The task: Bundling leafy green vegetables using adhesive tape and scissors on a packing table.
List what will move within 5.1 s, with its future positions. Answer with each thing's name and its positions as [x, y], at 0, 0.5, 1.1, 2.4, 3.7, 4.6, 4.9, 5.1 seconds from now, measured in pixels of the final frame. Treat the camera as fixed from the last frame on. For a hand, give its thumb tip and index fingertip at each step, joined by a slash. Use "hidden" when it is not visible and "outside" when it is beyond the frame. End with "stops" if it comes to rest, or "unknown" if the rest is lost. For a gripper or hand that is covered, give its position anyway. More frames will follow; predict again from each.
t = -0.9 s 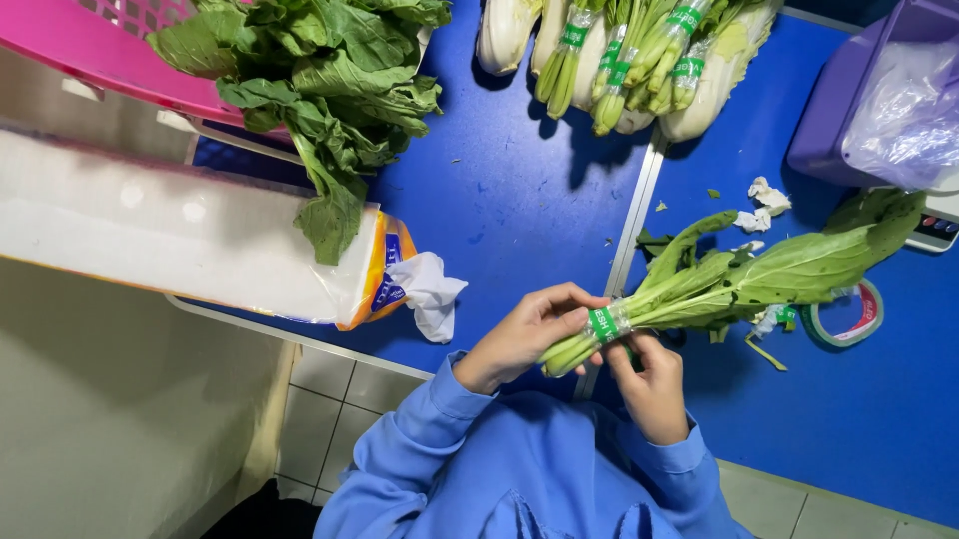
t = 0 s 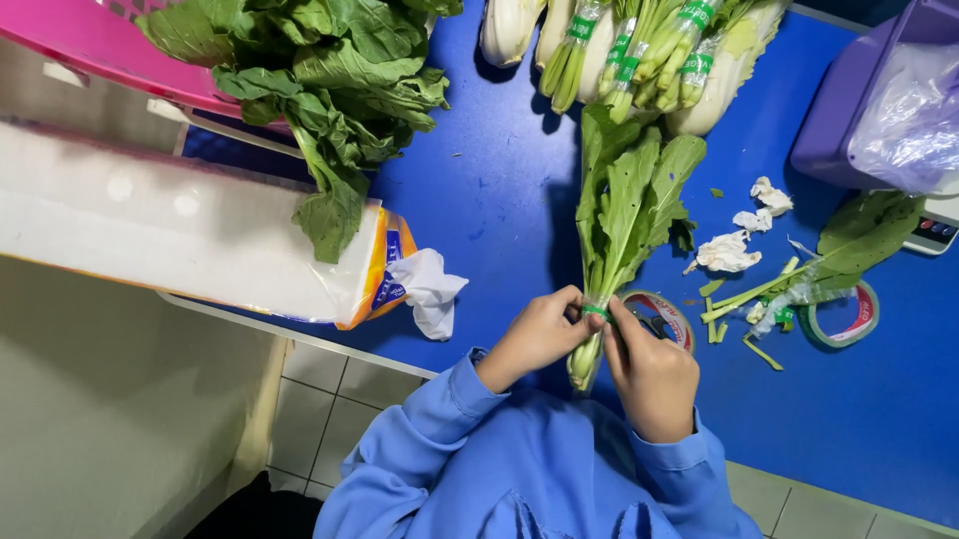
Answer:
bunch of leafy greens: [617, 232] [602, 248] [615, 233] [600, 222] [658, 217] [627, 225] [582, 240] [565, 238]
roll of green printed tape: [658, 320] [658, 320] [642, 307] [622, 313] [628, 324] [619, 326] [608, 321] [597, 314]
left hand: [603, 313]/[584, 315] [586, 326]/[577, 318] [595, 329]/[581, 321] [568, 308]/[574, 295] [588, 312]/[591, 296] [597, 318]/[586, 301] [576, 295]/[572, 300] [555, 286]/[558, 291]
right hand: [612, 326]/[613, 304] [604, 332]/[602, 308] [633, 313]/[628, 323] [614, 319]/[611, 306] [616, 330]/[618, 315] [630, 317]/[621, 330] [651, 302]/[639, 300] [676, 305]/[673, 304]

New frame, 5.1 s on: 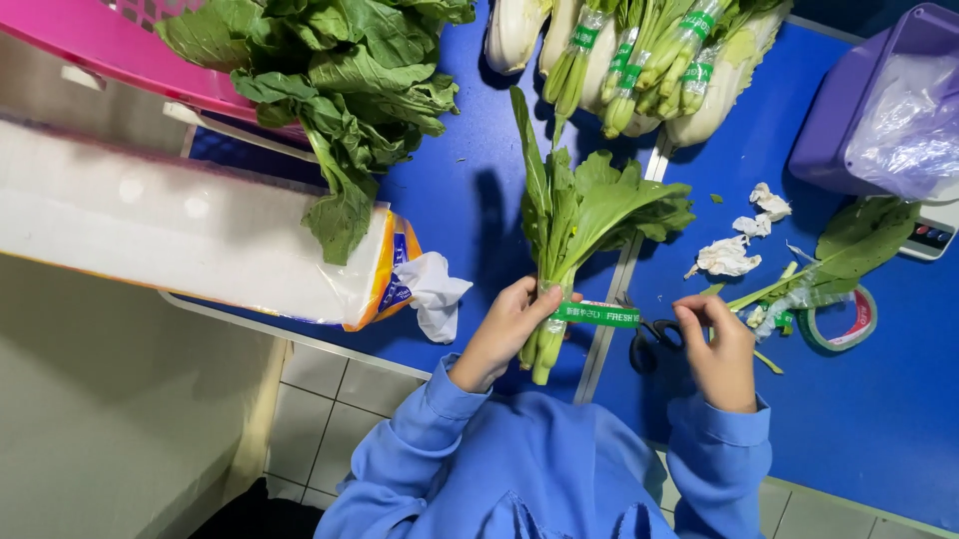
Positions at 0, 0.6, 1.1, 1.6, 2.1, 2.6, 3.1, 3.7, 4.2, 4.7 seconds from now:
roll of green printed tape: [604, 313] [607, 302] [609, 307] [608, 309] [616, 304] [627, 313] [627, 312] [624, 318] [632, 329] [630, 323]
black-handled scissors: [649, 338] [646, 334] [645, 338] [641, 336] [590, 383] [596, 382] [593, 385] [590, 380] [597, 372] [594, 364]
left hand: [561, 286]/[563, 291] [559, 275]/[568, 284] [568, 283]/[573, 283] [554, 284]/[564, 282] [563, 288]/[568, 279] [577, 293]/[585, 278] [568, 289]/[580, 278] [560, 282]/[575, 287] [572, 290]/[583, 279] [570, 285]/[581, 274]
right hand: [679, 306]/[676, 305] [655, 345]/[666, 323] [641, 356]/[658, 315] [640, 356]/[648, 322] [600, 426]/[598, 380] [600, 411]/[604, 372] [600, 416]/[606, 376] [589, 409]/[600, 371] [592, 396]/[609, 357] [588, 389]/[611, 356]

